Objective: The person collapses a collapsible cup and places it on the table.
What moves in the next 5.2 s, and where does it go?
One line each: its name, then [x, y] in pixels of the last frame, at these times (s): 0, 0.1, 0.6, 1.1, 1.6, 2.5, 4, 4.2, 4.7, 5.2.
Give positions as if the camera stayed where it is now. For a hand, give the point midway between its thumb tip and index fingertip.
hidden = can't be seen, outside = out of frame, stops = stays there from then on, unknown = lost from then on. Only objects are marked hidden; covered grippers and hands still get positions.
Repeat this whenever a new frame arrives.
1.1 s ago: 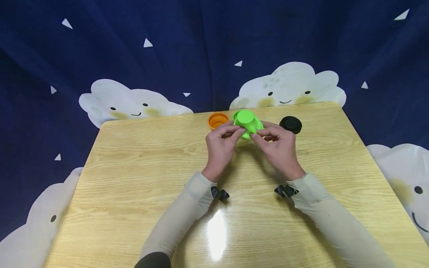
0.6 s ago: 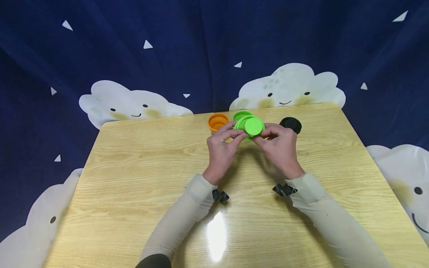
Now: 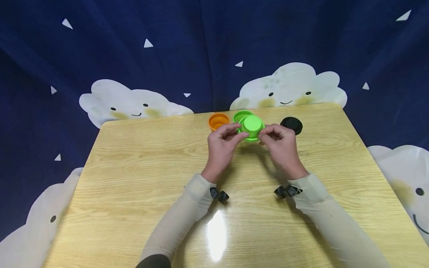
left hand: [247, 131] [247, 130] [246, 128] [253, 133] [252, 130] [249, 123] [246, 122] [246, 121] [254, 125] [252, 124]
right hand: [262, 134] [264, 131] [264, 123] [266, 126] [266, 126] [261, 124] [256, 125] [256, 123] [264, 119] [262, 124]

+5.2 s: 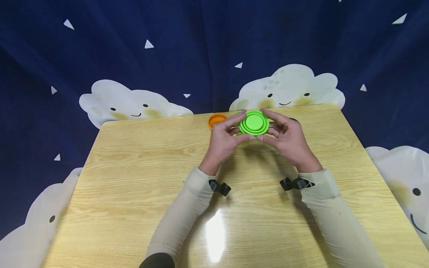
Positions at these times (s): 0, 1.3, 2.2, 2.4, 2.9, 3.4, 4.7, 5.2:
green collapsible cup: [254, 123] [266, 122] [275, 123] [276, 123] [276, 126] [271, 127] [266, 130] [267, 132]
left hand: [252, 124] [266, 126] [274, 126] [275, 128] [273, 130] [269, 132] [261, 136] [245, 134]
right hand: [262, 124] [275, 123] [283, 124] [283, 124] [283, 127] [277, 128] [272, 130] [261, 128]

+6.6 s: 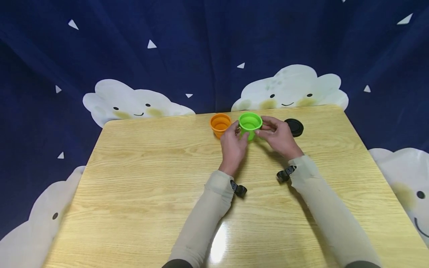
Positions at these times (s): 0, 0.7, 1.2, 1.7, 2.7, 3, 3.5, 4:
green collapsible cup: [250, 125] [253, 131] [256, 133] [258, 134] [254, 139] [254, 141] [255, 138] [263, 130]
left hand: [246, 126] [248, 129] [254, 131] [253, 134] [252, 131] [251, 129] [254, 127] [258, 137]
right hand: [259, 124] [264, 125] [268, 126] [262, 131] [261, 131] [261, 130] [262, 128] [270, 127]

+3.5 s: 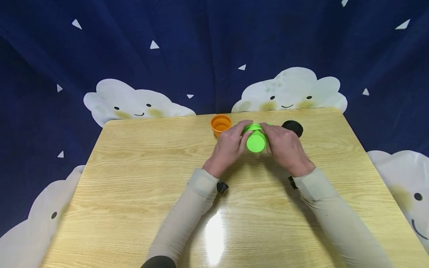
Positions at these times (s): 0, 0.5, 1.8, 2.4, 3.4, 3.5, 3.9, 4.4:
green collapsible cup: [255, 138] [264, 131] [251, 121] [252, 122] [255, 125] [254, 124] [254, 123] [258, 124]
left hand: [254, 128] [259, 138] [250, 124] [251, 125] [250, 128] [249, 126] [247, 124] [252, 127]
right hand: [263, 129] [270, 128] [260, 132] [259, 131] [263, 132] [263, 129] [266, 123] [270, 123]

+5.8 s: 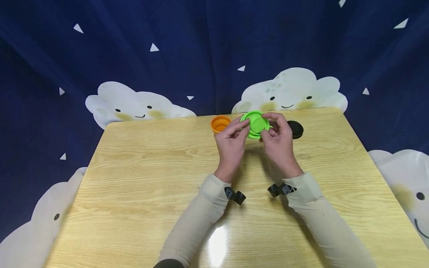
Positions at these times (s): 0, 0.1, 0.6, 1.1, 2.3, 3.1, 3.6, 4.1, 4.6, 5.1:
left hand: [251, 122] [251, 122] [251, 120] [250, 122] [250, 125] [250, 125] [250, 126] [250, 126] [249, 128] [248, 133]
right hand: [264, 123] [263, 123] [261, 123] [261, 125] [264, 124] [259, 124] [260, 125] [260, 125] [259, 127] [257, 131]

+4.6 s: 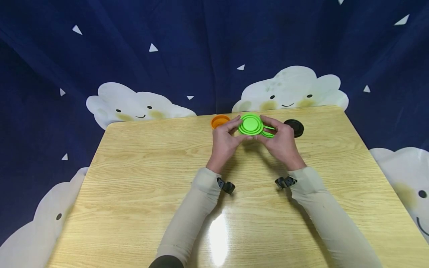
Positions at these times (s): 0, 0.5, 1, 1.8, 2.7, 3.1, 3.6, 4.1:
green collapsible cup: [251, 124] [249, 129] [251, 130] [249, 134] [247, 136] [247, 136] [241, 137] [241, 137]
left hand: [249, 128] [248, 132] [249, 134] [248, 142] [247, 141] [248, 141] [220, 144] [219, 128]
right hand: [259, 126] [256, 130] [258, 132] [255, 135] [254, 137] [252, 136] [242, 133] [234, 128]

